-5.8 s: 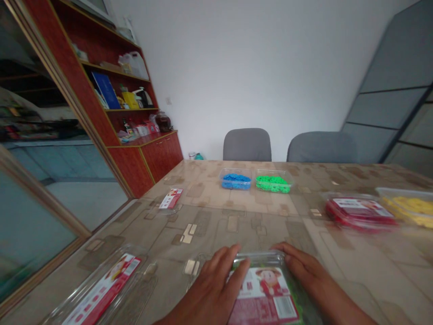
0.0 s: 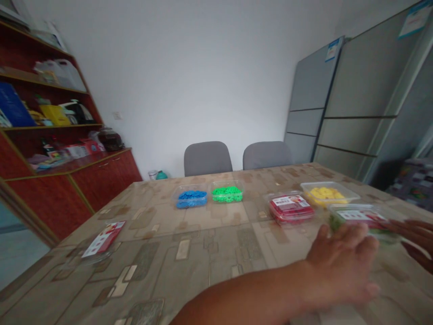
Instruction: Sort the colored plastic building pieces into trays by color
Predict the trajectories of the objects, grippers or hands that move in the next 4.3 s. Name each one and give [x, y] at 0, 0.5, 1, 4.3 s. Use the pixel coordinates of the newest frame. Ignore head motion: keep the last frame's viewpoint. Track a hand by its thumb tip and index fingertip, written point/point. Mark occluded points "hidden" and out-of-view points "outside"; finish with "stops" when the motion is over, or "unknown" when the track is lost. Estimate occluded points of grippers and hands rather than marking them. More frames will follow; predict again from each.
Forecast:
clear tray of lime-green pieces: [362, 227] [349, 225] [336, 222] [336, 222]
clear lid with red label: [361, 216] [354, 215] [347, 213] hidden
left hand: [389, 288]/[378, 238] [387, 306]/[387, 267] [209, 237]/[216, 219] outside

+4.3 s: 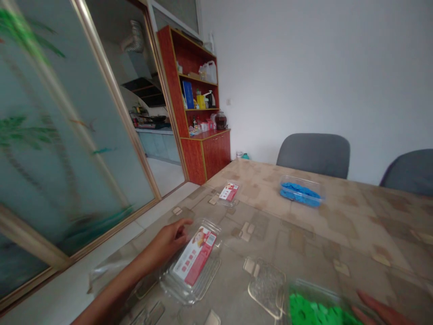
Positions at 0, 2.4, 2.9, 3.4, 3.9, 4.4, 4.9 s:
clear lid with red label: [229, 191] [271, 215] [302, 231] outside outside outside outside
left hand: [190, 237]/[195, 224] [269, 218]/[262, 199] [291, 266]/[299, 214] outside outside outside outside/[317, 292]

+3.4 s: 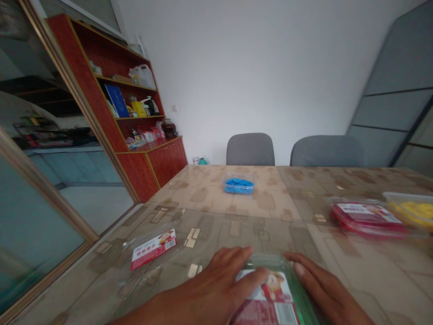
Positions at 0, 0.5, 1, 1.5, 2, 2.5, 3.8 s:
clear tray of bright green pieces: [267, 294] [275, 300] [273, 301] [263, 298] [261, 307] [253, 301] [263, 301]
clear lid with red label: [265, 294] [270, 296] [270, 297] [260, 296] [256, 304] [250, 304] [259, 299]
left hand: outside/[271, 275] [249, 307]/[266, 282] [246, 305]/[266, 285] [240, 310]/[247, 266] [230, 309]/[246, 273] [241, 319]/[240, 262] [228, 263]/[220, 271]

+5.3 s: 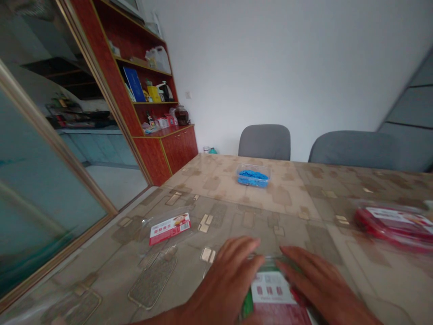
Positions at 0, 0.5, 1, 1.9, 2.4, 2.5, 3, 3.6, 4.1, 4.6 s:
clear tray of bright green pieces: [274, 296] [296, 319] [305, 295] outside outside outside outside stops
clear tray of blue pieces: [253, 178] [253, 178] [253, 178] [253, 178] [253, 178] [254, 180] [258, 189] [280, 273] [279, 284] [279, 284]
clear lid with red label: [274, 294] [296, 315] [306, 294] outside outside outside outside stops
clear lid with red label: [169, 228] [169, 228] [169, 228] [169, 228] [169, 228] [169, 228] [169, 228] [169, 228] [178, 224] [276, 281]
left hand: [260, 296]/[264, 262] [260, 302]/[276, 277] [255, 290]/[273, 270] [412, 306]/[424, 279] [278, 188]/[275, 180] unknown
right hand: [294, 322]/[275, 266] outside/[279, 273] [312, 312]/[290, 285] unknown

